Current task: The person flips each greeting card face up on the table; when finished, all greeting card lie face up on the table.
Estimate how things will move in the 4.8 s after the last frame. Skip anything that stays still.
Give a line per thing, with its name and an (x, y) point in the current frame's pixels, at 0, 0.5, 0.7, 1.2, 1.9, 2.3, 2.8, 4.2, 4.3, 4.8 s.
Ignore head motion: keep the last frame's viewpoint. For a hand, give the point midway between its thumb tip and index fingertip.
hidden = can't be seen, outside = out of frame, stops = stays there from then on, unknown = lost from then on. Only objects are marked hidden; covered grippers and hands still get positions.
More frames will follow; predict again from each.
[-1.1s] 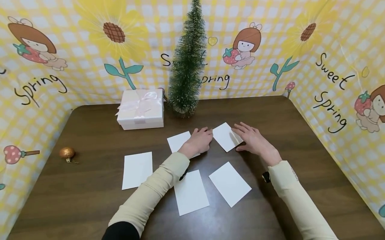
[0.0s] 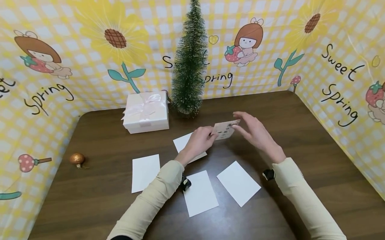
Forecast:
cream greeting card: (225, 130) (224, 130) (224, 131) (225, 121) (221, 130) stops
dark purple greeting card: (238, 183) (238, 183) (238, 183) (238, 183) (238, 183) (238, 183) (238, 183) (240, 181) (239, 178) (226, 155)
left hand: (211, 135) (211, 127) (210, 130) (207, 121) (200, 137) (200, 137) (204, 137) (213, 181) (214, 180) (215, 159)
right hand: (226, 123) (225, 133) (226, 133) (222, 127) (225, 134) (224, 138) (224, 136) (242, 181) (242, 179) (232, 150)

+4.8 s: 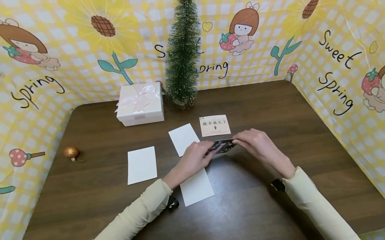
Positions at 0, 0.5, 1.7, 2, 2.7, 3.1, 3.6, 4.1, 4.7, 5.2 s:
dark purple greeting card: (221, 147) (220, 143) (219, 135) (220, 133) (224, 146) (224, 150) (223, 152) (217, 156) stops
dark purple greeting card: (184, 139) (184, 139) (184, 139) (184, 139) (184, 139) (184, 139) (184, 139) (184, 139) (184, 139) (175, 140)
left hand: (209, 151) (206, 145) (204, 137) (203, 137) (206, 151) (204, 155) (204, 156) (188, 142) (161, 136) (163, 139)
right hand: (226, 142) (219, 135) (222, 133) (224, 136) (228, 150) (229, 156) (230, 157) (214, 142) (184, 140) (184, 141)

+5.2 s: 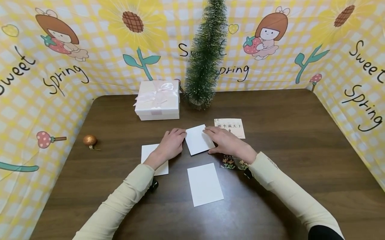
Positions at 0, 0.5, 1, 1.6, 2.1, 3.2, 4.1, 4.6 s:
dark purple greeting card: (199, 139) (197, 136) (194, 132) (195, 127) (198, 131) (194, 129) (190, 131) (190, 134)
left hand: (178, 137) (180, 139) (181, 138) (184, 136) (188, 133) (181, 129) (175, 137) (175, 138)
right hand: (199, 141) (199, 141) (196, 128) (200, 127) (202, 130) (202, 126) (199, 136) (200, 138)

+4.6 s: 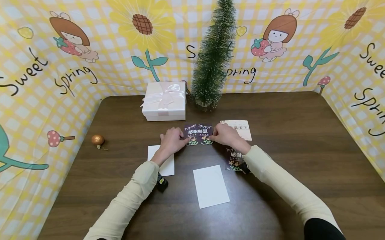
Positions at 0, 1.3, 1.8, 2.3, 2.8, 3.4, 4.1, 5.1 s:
cream greeting card: (211, 186) (211, 186) (210, 184) (205, 166) (200, 143) (201, 143) (203, 138) (198, 155)
left hand: (181, 139) (188, 176) (187, 176) (189, 170) (188, 148) (189, 139) (184, 135) (179, 159)
right hand: (206, 139) (209, 186) (213, 193) (211, 160) (206, 136) (209, 145) (207, 137) (207, 158)

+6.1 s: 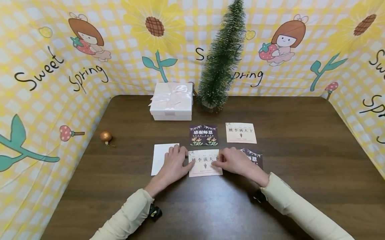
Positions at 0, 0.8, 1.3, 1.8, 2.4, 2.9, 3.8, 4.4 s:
pale blue greeting card: (162, 157) (162, 157) (162, 160) (163, 153) (165, 143) (171, 137) (174, 140) (171, 137)
left hand: (184, 159) (145, 150) (145, 152) (155, 155) (163, 147) (161, 144) (161, 145) (160, 142)
right hand: (210, 163) (165, 159) (165, 166) (168, 151) (175, 141) (178, 137) (180, 139) (183, 135)

